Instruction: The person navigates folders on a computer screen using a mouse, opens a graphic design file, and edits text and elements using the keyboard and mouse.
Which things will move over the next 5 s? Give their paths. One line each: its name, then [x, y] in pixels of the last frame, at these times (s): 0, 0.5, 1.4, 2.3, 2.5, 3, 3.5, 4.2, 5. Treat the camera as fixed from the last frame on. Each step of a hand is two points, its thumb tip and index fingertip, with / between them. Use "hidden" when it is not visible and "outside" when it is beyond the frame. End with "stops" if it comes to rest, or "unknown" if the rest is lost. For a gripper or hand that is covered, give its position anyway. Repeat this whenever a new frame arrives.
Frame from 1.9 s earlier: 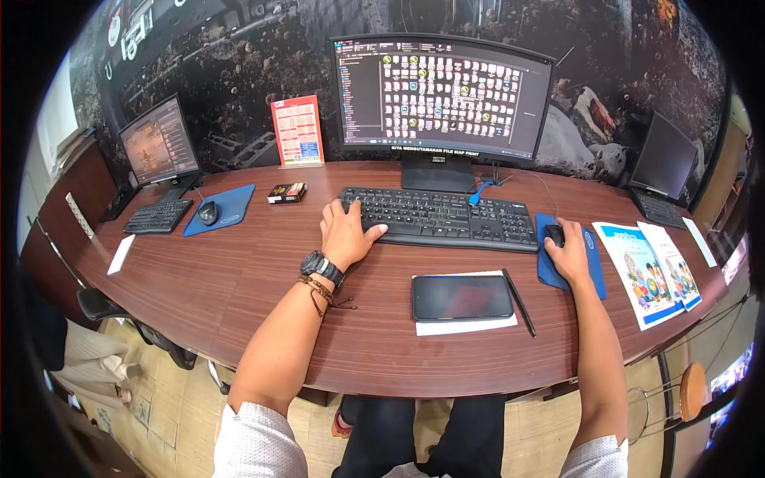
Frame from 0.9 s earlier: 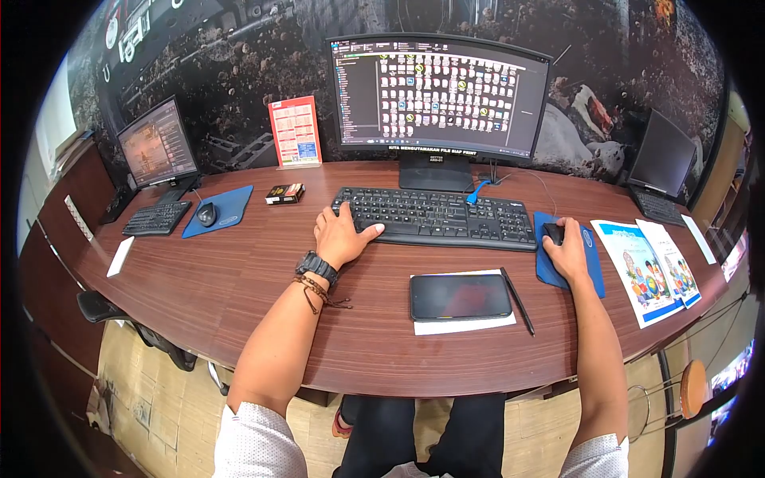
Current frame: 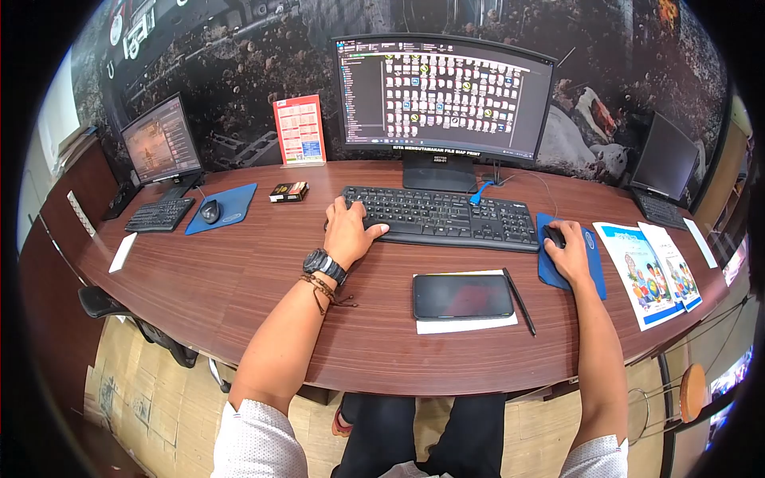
left hand: [384, 228]/[360, 212] [388, 228]/[361, 214] [388, 228]/[359, 208] [388, 228]/[359, 208] [388, 229]/[360, 207] [388, 229]/[359, 207] [392, 231]/[382, 217] unknown

